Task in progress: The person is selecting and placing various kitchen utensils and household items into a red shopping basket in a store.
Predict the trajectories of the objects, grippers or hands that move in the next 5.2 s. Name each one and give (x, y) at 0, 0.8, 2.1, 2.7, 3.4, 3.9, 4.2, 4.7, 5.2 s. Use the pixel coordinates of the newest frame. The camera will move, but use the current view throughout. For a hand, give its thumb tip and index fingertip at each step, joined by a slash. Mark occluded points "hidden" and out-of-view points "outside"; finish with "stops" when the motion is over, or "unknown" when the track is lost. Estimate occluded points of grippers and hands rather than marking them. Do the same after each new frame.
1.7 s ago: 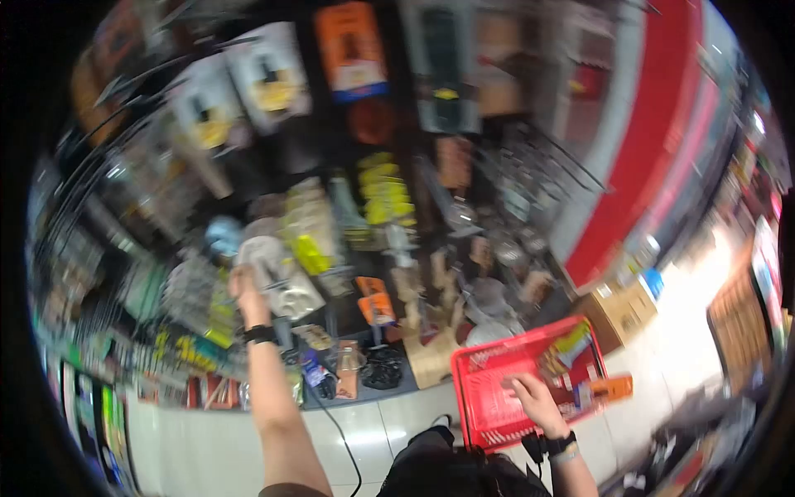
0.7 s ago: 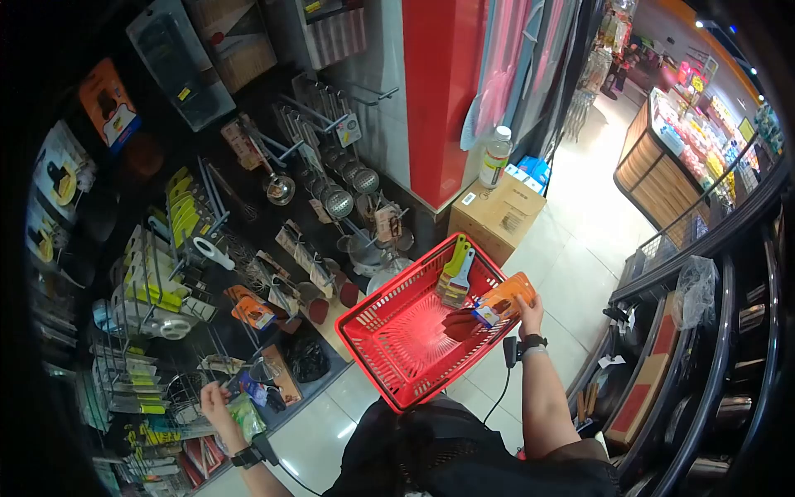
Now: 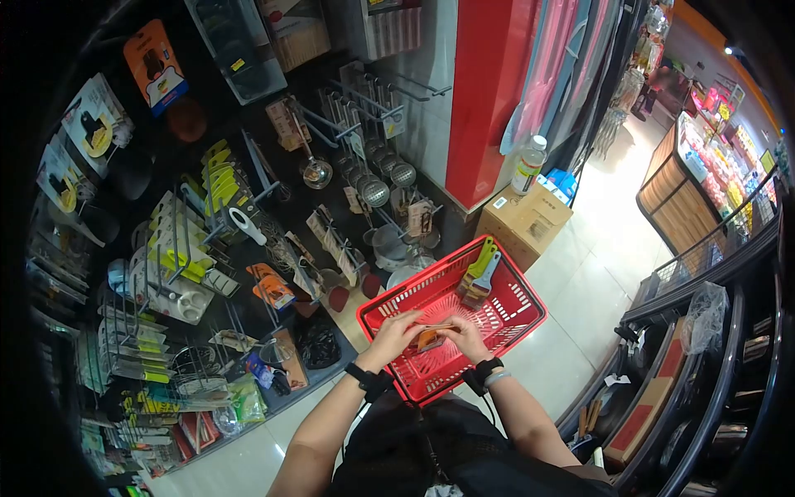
brown spoon on orange card: (427, 339) (401, 324) (280, 335) (279, 330) (276, 295) (274, 305) stops
brown spoon on orange card: (427, 339) (412, 339) (411, 341) (407, 339) (418, 339) (399, 341) (402, 345) (364, 333) (294, 365)
brown spoon on orange card: (427, 339) (410, 339) (405, 343) (399, 340) (409, 339) (390, 341) (394, 346) (398, 355) (397, 345)
brown spoon on orange card: (427, 339) (410, 339) (405, 343) (399, 340) (409, 339) (390, 341) (394, 346) (398, 355) (397, 345)
left hand: (422, 327)/(423, 316) (391, 315)/(391, 311) (273, 333)/(275, 333) (271, 330)/(273, 331) (262, 309)/(263, 307) (363, 340)/(366, 331) (397, 336)/(404, 327) (334, 331)/(339, 327) (266, 364)/(270, 364)
right hand: (440, 331)/(439, 329) (436, 340)/(430, 325) (439, 337)/(433, 322) (434, 336)/(427, 320) (436, 338)/(430, 322) (423, 342)/(411, 328) (425, 349)/(412, 337) (432, 351)/(421, 340) (431, 336)/(423, 325)

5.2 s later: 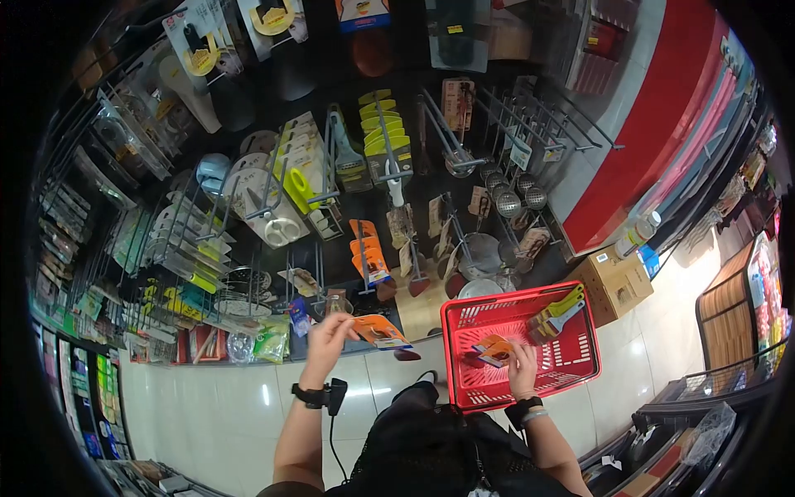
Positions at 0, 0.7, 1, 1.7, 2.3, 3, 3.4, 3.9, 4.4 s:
brown spoon on orange card: (384, 334) (378, 297) (380, 295) (377, 274) (377, 274) (377, 274) (377, 274) hidden hidden
brown spoon on orange card: (491, 352) (488, 352) (488, 350) (493, 350) (488, 332) (382, 335) (375, 311) (373, 294) (376, 280)
brown spoon on orange card: (491, 352) (488, 353) (488, 351) (492, 351) (499, 356) (490, 357) (491, 360) (487, 359) (499, 332)
left hand: (353, 322)/(355, 323) (359, 289)/(361, 290) (359, 284)/(361, 286) (380, 320)/(382, 322) (475, 324)/(476, 323) (361, 326)/(361, 330) (362, 305)/(361, 307) (358, 286)/(357, 290) (374, 307)/(374, 306)
right hand: (514, 354)/(513, 342) (512, 359)/(510, 345) (510, 356)/(509, 343) (510, 356)/(509, 342) (514, 361)/(516, 349) (506, 355)/(505, 345) (506, 362)/(504, 351) (503, 361)/(502, 353) (523, 335)/(518, 326)

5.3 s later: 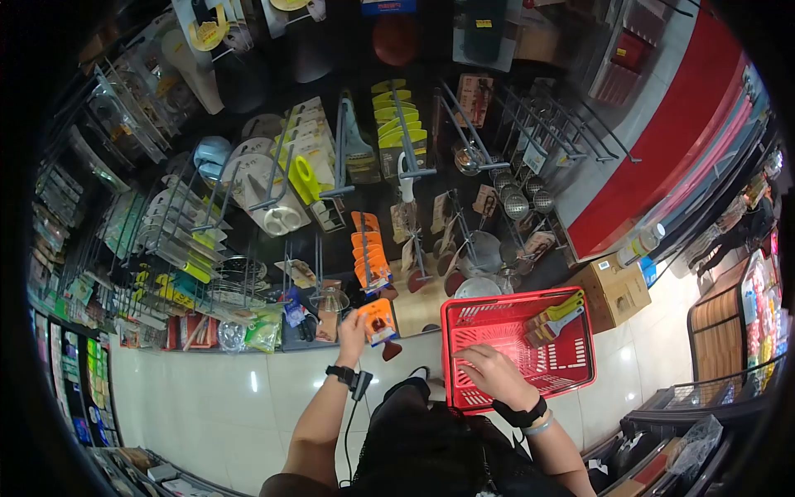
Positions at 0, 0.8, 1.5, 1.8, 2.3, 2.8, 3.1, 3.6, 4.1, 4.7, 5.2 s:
brown spoon on orange card: (380, 324) (373, 295) (371, 277) stops
green-handled scraper: (555, 314) (555, 314) (555, 314) (555, 314) (560, 305) (550, 305) (551, 308) (532, 341) (380, 276) (364, 222) (353, 147)
green-handled scraper: (558, 317) (558, 317) (558, 317) (558, 317) (560, 308) (551, 308) (553, 312) (539, 346) (541, 366) (544, 372) (555, 379)
light-blue-handled scraper: (558, 324) (558, 324) (558, 324) (558, 324) (562, 313) (552, 314) (553, 321) (540, 348) (542, 367) (544, 374) (552, 384)
left hand: (362, 310)/(363, 316) (356, 281)/(358, 286) (347, 314)/(349, 316) (357, 356)/(359, 360) (357, 397)/(358, 399) (376, 391)/(374, 392) (439, 354)/(437, 349) (522, 342)/(522, 328) (380, 259)/(383, 260) (361, 199)/(361, 206) (352, 151)/(350, 161)
right hand: (466, 369)/(462, 358) (485, 370)/(484, 360) (553, 340)/(560, 332) (567, 320)/(572, 327) (561, 300)/(568, 307) (558, 304)/(562, 310) (548, 311)/(553, 309) (526, 342)/(537, 330) (535, 349)/(540, 348) (540, 357)/(546, 358) (552, 365)/(559, 360)

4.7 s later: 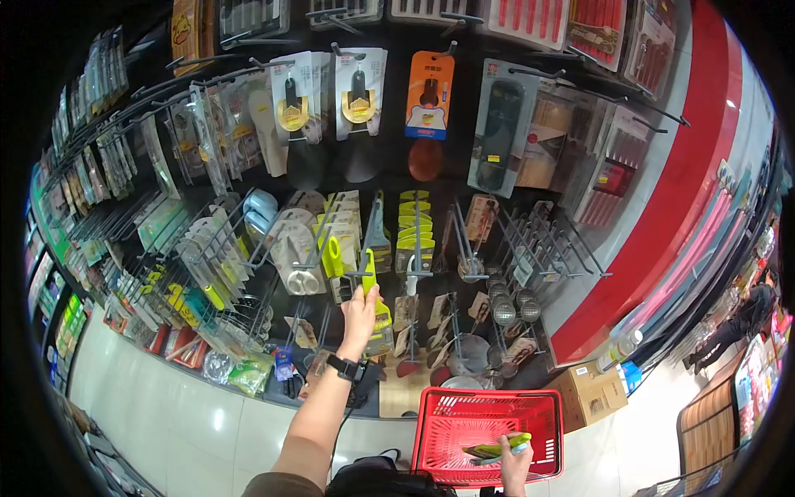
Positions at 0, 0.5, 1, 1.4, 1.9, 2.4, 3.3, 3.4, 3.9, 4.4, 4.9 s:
green-handled scraper: (374, 302) (377, 243) (376, 248) (376, 248) (376, 248) hidden hidden hidden hidden hidden hidden
green-handled scraper: (498, 446) (505, 449) (483, 435) (457, 420) (364, 340) (373, 283) (380, 265) (380, 265) (380, 265) (380, 265) hidden
light-blue-handled scraper: (503, 455) (508, 462) (489, 444) (470, 431) (466, 448) (472, 449) (448, 421) (430, 408) (363, 311) (366, 275) (369, 276)
left hand: (374, 286)/(373, 291) (375, 246)/(371, 253) (464, 406)/(469, 398) (444, 404)/(449, 396) (363, 305)/(365, 315) (369, 264)/(370, 272) (446, 427)/(447, 415) (427, 400)/(426, 395) (368, 295)/(370, 300) (372, 267)/(373, 276) (369, 300)/(369, 299)
right hand: (501, 440)/(507, 441) (510, 445)/(517, 443) (485, 427)/(488, 422) (457, 421)/(467, 396) (467, 435)/(474, 415) (472, 437)/(476, 422) (438, 413)/(445, 396) (431, 419)/(441, 398) (463, 432)/(459, 424) (479, 443)/(478, 450) (513, 467)/(511, 463)

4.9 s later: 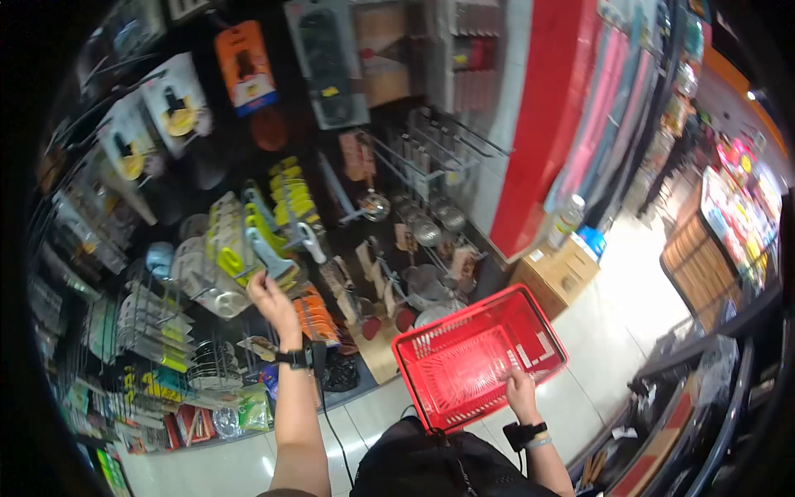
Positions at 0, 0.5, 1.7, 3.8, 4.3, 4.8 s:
red shopping basket: (478, 358) (477, 357) (424, 393) hidden hidden hidden
left hand: (270, 287)/(271, 287) (422, 397)/(408, 391) outside unknown
right hand: (507, 374)/(504, 372) (503, 390)/(529, 372) (379, 434)/(378, 415) unknown

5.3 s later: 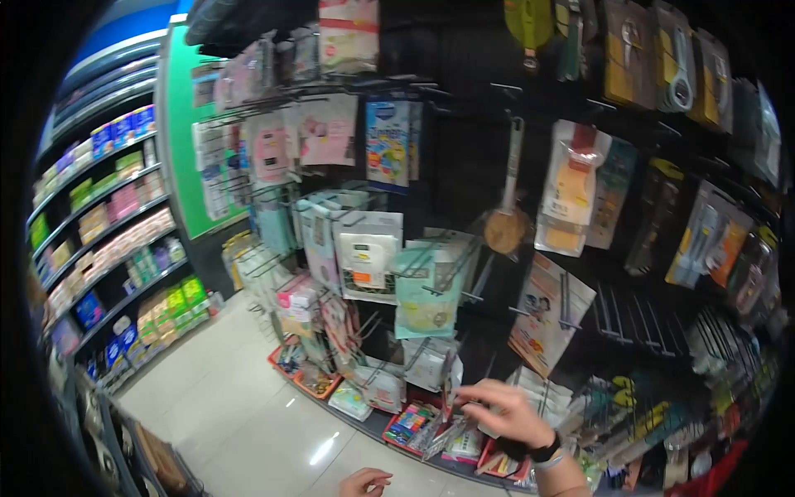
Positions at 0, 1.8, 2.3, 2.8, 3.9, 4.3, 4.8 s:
bunch of disposable fork packets: (570, 189) hidden (566, 189) (574, 193) (628, 190) (690, 302) (650, 467)

